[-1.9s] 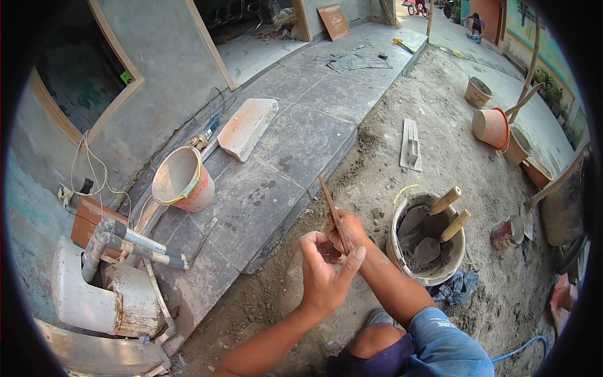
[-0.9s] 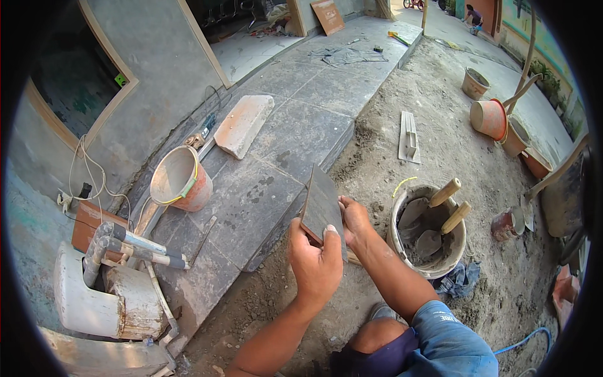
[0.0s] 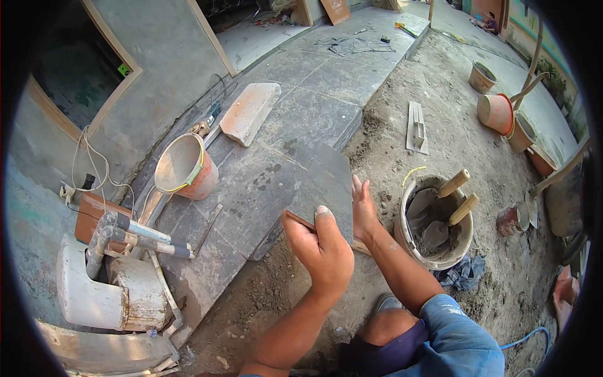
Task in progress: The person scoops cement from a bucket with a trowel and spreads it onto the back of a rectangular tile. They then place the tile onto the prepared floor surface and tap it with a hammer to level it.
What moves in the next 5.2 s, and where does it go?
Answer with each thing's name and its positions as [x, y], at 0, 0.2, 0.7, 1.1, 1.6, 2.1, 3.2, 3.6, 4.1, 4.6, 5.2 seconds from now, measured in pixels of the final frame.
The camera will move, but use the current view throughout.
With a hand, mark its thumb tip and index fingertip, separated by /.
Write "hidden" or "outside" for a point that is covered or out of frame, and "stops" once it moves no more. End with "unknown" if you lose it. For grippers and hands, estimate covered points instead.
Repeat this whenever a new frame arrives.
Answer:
rectangular tile with terracotta back: [323, 190] [343, 204] [354, 204] [337, 185] [329, 192] [331, 189] [331, 273] [339, 246] [298, 249] [296, 265] [344, 241]
left hand: [321, 209]/[313, 201] [343, 238]/[327, 220] [341, 243]/[328, 227] [335, 205]/[323, 192] [337, 213]/[325, 204] [334, 222]/[323, 211] [295, 352]/[290, 322] [301, 243]/[336, 250] [260, 254]/[292, 225] [257, 239]/[295, 229] [325, 233]/[352, 236]
right hand: [365, 180]/[345, 179] [368, 164]/[344, 166] [371, 163]/[358, 165] [370, 187]/[344, 183] [360, 191]/[338, 192] [365, 190]/[350, 193] [359, 205]/[358, 191] [348, 189]/[340, 169] [313, 254]/[322, 203] [347, 228]/[318, 204] [452, 221]/[455, 214]

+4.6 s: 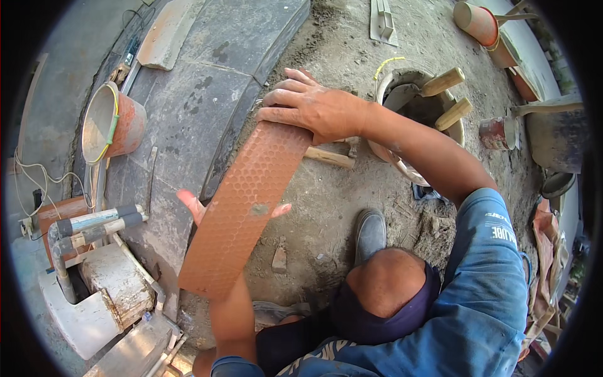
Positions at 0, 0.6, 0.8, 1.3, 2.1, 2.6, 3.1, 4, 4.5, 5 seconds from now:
rectangular tile with terracotta back: [245, 207] [302, 159] [326, 142] [358, 117] [358, 126] [333, 133] [332, 152] [304, 182] [335, 149] [369, 152]
large rounded trowel with wooden handle: [447, 120] [433, 130] [430, 130] [431, 126] [426, 151] [430, 58] [389, 72] [388, 84] [440, 127] [423, 142]
left hand: [185, 191]/[232, 159] [273, 154]/[313, 150] [298, 135]/[333, 133] [344, 114]/[367, 112] [348, 117]/[368, 113] [301, 127]/[346, 104] [271, 179]/[358, 132] [251, 187]/[333, 141] [305, 156]/[342, 133] [363, 149]/[380, 138]
right hand: [303, 141]/[256, 117] [438, 127]/[441, 119] [436, 130]/[438, 126] [445, 138]/[449, 141] [448, 167]/[448, 163] [428, 120]/[429, 107] [377, 92]/[392, 77] [393, 109]/[403, 99] [457, 154]/[456, 149] [443, 162]/[441, 158]

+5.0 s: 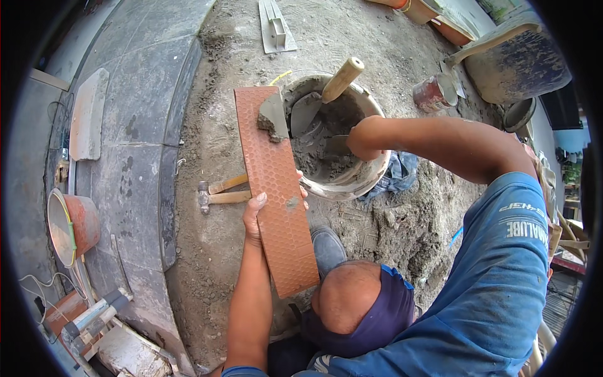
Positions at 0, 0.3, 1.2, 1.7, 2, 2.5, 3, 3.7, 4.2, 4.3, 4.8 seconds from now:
rectangular tile with terracotta back: [275, 191] [268, 190] [208, 251] [201, 250] [218, 229] [202, 229] [212, 226] [260, 185] [272, 181] [274, 180] [225, 186]
large rounded trowel with wooden handle: [344, 145] [354, 159] [286, 127] [321, 100] [261, 167] [379, 100] [393, 45] [354, 126] [349, 151] [349, 158] [353, 141]
small pointed trowel with wooden handle: [324, 98] [324, 98] [324, 98] [324, 98] [324, 98] [351, 137] [352, 115] [311, 103] stops
left hand: [263, 196]/[287, 167] [250, 192]/[277, 165] [153, 247]/[219, 194] [150, 237]/[197, 190] [157, 233]/[181, 193] [166, 230]/[194, 195] [176, 228]/[204, 198] [241, 199]/[266, 162] [264, 192]/[282, 156] [265, 191]/[283, 155] [192, 187]/[220, 148]
right hand: [374, 156]/[372, 151] [380, 172]/[384, 170] [295, 138]/[297, 122] [324, 150]/[320, 128] [275, 180]/[267, 164] [392, 145]/[406, 136] [382, 104]/[395, 92] [376, 142]/[375, 135] [375, 160]/[382, 156] [369, 169]/[382, 164] [390, 180]/[383, 177]

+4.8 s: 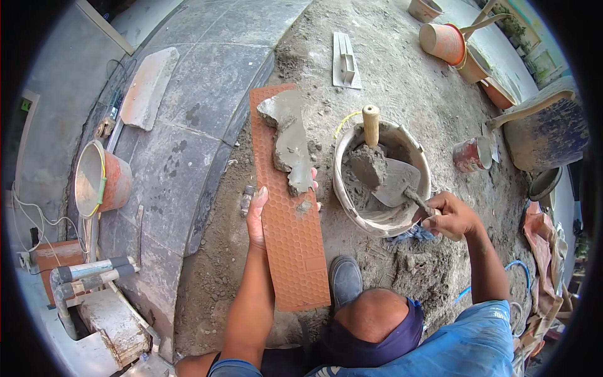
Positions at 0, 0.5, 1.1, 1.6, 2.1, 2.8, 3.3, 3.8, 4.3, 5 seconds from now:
rectangular tile with terracotta back: [287, 196] [261, 226] [266, 229] [261, 239] [281, 202] [325, 194] [322, 194] [291, 189] [253, 219] [261, 222]
large rounded trowel with wooden handle: [400, 186] [332, 180] [379, 192] [333, 206] [415, 171] [381, 205] [388, 199] [359, 180] [358, 207] [342, 219]
left hand: [260, 188]/[290, 162] [205, 196]/[245, 167] [219, 204]/[251, 183] [214, 200]/[244, 179] [243, 192]/[281, 175] [297, 182]/[333, 179] [294, 179]/[325, 174] [231, 145]/[278, 124] [193, 172]/[229, 151] [204, 180]/[234, 162]
right hand: [424, 225]/[417, 222] [338, 189]/[334, 168] [389, 212]/[383, 193] [359, 223]/[353, 206] [441, 208]/[446, 199] [399, 229]/[403, 224] [410, 223]/[412, 227] [350, 200]/[354, 181] [372, 204]/[370, 191] [371, 218]/[368, 203]

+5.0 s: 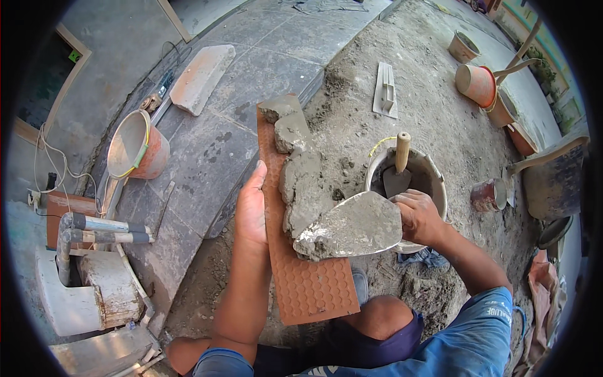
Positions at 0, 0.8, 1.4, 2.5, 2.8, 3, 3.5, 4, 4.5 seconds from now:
rectangular tile with terracotta back: [301, 207] [341, 198] [349, 200] [298, 191] [285, 182] [277, 178] [275, 187] [259, 172] [215, 180]
large rounded trowel with wooden handle: [367, 224] [395, 202] [392, 225] [384, 223] [386, 208] [356, 219] [394, 231] [353, 234] [429, 196]
left hand: [259, 160]/[291, 151] [317, 179]/[338, 171] [334, 182]/[354, 178] [256, 142]/[282, 134] [246, 143]/[267, 133] [241, 143]/[258, 134] [232, 148]/[252, 137] [202, 157]/[220, 136] [157, 196]/[178, 142]
right hand: [392, 228]/[393, 213] [405, 225]/[406, 226] [405, 248]/[409, 250] [402, 222]/[402, 210] [402, 224]/[405, 207] [388, 231]/[392, 214] [408, 244]/[407, 231] [367, 254]/[370, 234] [405, 245]/[412, 243]

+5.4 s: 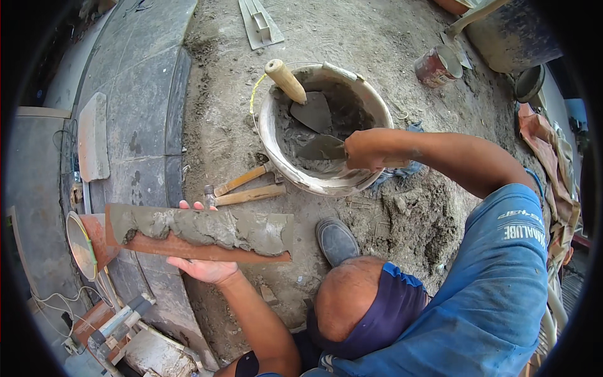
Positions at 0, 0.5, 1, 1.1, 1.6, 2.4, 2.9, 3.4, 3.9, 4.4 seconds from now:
rectangular tile with terracotta back: [179, 234] [209, 223] [200, 229] [192, 232] [151, 250] [113, 294] [111, 309] [120, 318] [124, 325] [129, 322]
large rounded trowel with wooden handle: [332, 148] [327, 161] [315, 155] [314, 156] [290, 155] [233, 203] [210, 219] [219, 233] [209, 238] [217, 255]
right hand: [362, 169]/[367, 165] [333, 167]/[349, 180] [311, 159]/[324, 174] [314, 158]/[323, 174] [338, 215]/[326, 206] [270, 244]/[265, 224] [251, 257]/[240, 238] [255, 267]/[244, 250] [256, 275]/[232, 257] [253, 269]/[244, 252]

